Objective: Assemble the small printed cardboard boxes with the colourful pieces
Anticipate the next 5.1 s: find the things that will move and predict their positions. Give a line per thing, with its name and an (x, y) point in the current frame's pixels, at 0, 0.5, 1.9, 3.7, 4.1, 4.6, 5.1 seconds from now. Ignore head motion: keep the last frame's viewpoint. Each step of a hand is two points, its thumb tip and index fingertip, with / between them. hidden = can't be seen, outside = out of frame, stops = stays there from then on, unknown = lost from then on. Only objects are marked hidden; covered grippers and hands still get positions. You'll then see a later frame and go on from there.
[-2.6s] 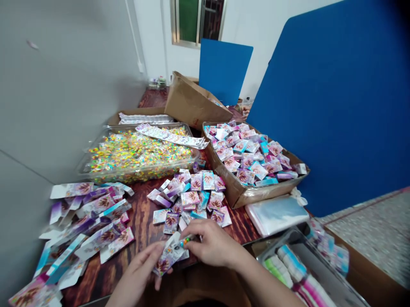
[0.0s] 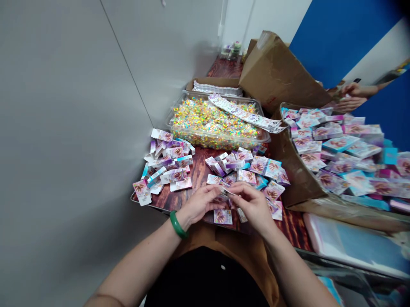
small printed cardboard box: (224, 194) (222, 190) (245, 169) hidden hidden hidden hidden
long printed sticker strip: hidden hidden hidden (228, 162) (243, 166) (240, 178) (242, 178)
right hand: (229, 197)/(227, 194) (228, 192)/(227, 191) (253, 161)/(254, 161) (239, 188)/(253, 176) (249, 196)/(248, 171) (262, 169)/(267, 151) (250, 180)/(243, 170)

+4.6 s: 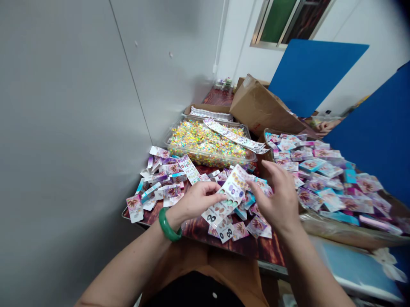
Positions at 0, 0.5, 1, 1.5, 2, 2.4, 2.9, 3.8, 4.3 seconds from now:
small printed cardboard box: hidden hidden hidden hidden hidden hidden hidden (190, 193) (217, 216)
long printed sticker strip: (229, 193) (231, 193) (245, 217) (232, 211) (233, 210) (238, 210) (229, 206) (235, 218) (233, 218)
small packet of colourful pieces: hidden hidden hidden hidden hidden hidden (229, 210) (233, 220) (231, 219)
left hand: (230, 198)/(222, 205) (231, 198)/(227, 199) (184, 184)/(186, 184) (197, 144)/(194, 143) (194, 143)/(192, 140) (198, 134)/(195, 137) (228, 204)/(225, 208) (190, 203)/(202, 204) (219, 230)/(215, 204)
right hand: (247, 185)/(251, 170) (238, 196)/(232, 186) (244, 221)/(241, 217) (233, 214)/(228, 213) (235, 213)/(230, 211) (238, 210)/(235, 211) (231, 206)/(224, 202) (234, 217)/(233, 215) (233, 217)/(231, 216)

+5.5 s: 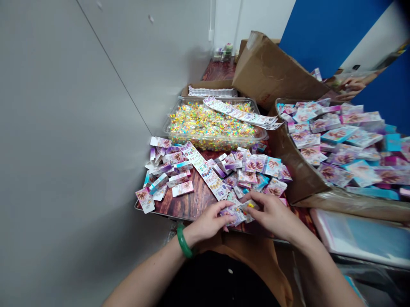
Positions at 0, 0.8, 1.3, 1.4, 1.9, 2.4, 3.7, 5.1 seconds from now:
small printed cardboard box: (232, 214) (230, 208) (227, 201) (225, 195) (228, 200) (229, 200) (221, 194) (289, 183)
left hand: (237, 217)/(238, 207) (235, 216)/(235, 207) (229, 210)/(231, 199) (225, 203)/(230, 196) (226, 204)/(227, 194) (231, 202)/(231, 196) (218, 180)/(228, 190) (209, 174)/(203, 172)
right hand: (245, 205)/(242, 204) (235, 207)/(233, 207) (237, 209)/(220, 207) (236, 206)/(218, 205) (234, 197)/(229, 194) (230, 201)/(233, 199) (229, 199)/(223, 198) (292, 188)/(287, 180)

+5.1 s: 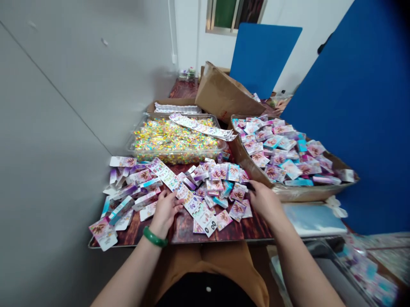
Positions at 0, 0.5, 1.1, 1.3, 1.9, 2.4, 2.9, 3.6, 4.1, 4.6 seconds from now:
small printed cardboard box: (250, 187) (256, 201) stops
long printed sticker strip: (184, 194) (188, 197) (198, 201) (201, 196) (198, 196) (198, 188) (197, 191) (196, 190) (194, 198) (196, 205)
left hand: (180, 190)/(175, 189) (188, 182)/(181, 177) (202, 201)/(202, 190) (201, 200)/(202, 193) (197, 192)/(194, 192) (191, 198)/(191, 186) (195, 207)/(192, 190) (201, 208)/(182, 180) (198, 210)/(186, 181) (194, 210)/(190, 217)
right hand: (252, 191)/(249, 184) (209, 199)/(202, 183) (205, 187)/(210, 185) (211, 176)/(215, 175) (206, 178)/(206, 177) (204, 179)/(205, 177) (204, 182)/(203, 179) (203, 182)/(203, 179) (193, 193)/(193, 189) (209, 181)/(211, 168)

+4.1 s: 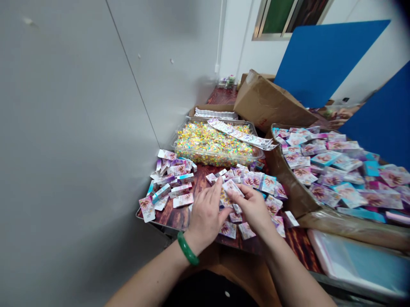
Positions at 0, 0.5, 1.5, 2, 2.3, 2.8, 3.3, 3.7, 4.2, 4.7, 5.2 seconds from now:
long printed sticker strip: (227, 195) (228, 202) (227, 199) (232, 201) (233, 201) (233, 202) (231, 206) (234, 207) (238, 193) (234, 206) (234, 198)
small packet of colourful pieces: hidden hidden hidden hidden hidden hidden hidden hidden (236, 194) (234, 203) (232, 197)
left hand: (229, 208)/(222, 179) (226, 206)/(221, 212) (230, 200)/(225, 197) (230, 195)/(230, 198) (224, 149)/(223, 154) (234, 142)/(230, 140) (220, 140)/(217, 140) (223, 139)/(221, 138) (233, 192)/(236, 190) (232, 196)/(239, 199) (227, 196)/(234, 187)
right hand: (228, 190)/(226, 187) (244, 183)/(247, 171) (228, 204)/(222, 195) (231, 197)/(231, 205) (232, 198)/(236, 206) (233, 199)/(231, 206) (232, 205)/(231, 211) (236, 205)/(234, 210) (239, 193)/(234, 192) (236, 202)/(232, 205) (235, 197)/(230, 197)

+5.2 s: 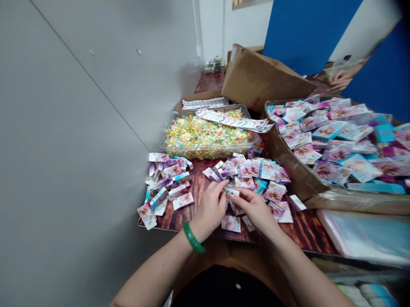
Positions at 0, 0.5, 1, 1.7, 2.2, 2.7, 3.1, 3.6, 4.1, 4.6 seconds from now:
small printed cardboard box: (183, 201) (183, 201) (202, 191) (220, 199) (225, 199) (224, 199) (227, 204) (224, 202) (218, 198) (216, 198)
long printed sticker strip: (231, 194) (234, 200) (238, 207) (235, 197) hidden hidden hidden hidden hidden hidden
small packet of colourful pieces: (229, 193) (232, 199) (237, 206) (232, 197) hidden hidden hidden hidden hidden hidden
left hand: (224, 193)/(230, 182) (215, 200)/(221, 189) (203, 191)/(205, 186) (217, 192)/(221, 193) (219, 195)/(223, 196) (220, 198)/(223, 196) (225, 206)/(229, 201) (223, 203)/(224, 198) (216, 191)/(221, 193) (215, 191)/(219, 192)
right hand: (231, 194)/(227, 193) (231, 199)/(232, 197) (236, 207)/(233, 203) (235, 200)/(232, 194) (234, 197)/(232, 196) (235, 201)/(224, 201) (225, 203)/(228, 188) (225, 203)/(225, 197) (223, 198)/(223, 196) (224, 206)/(216, 198)

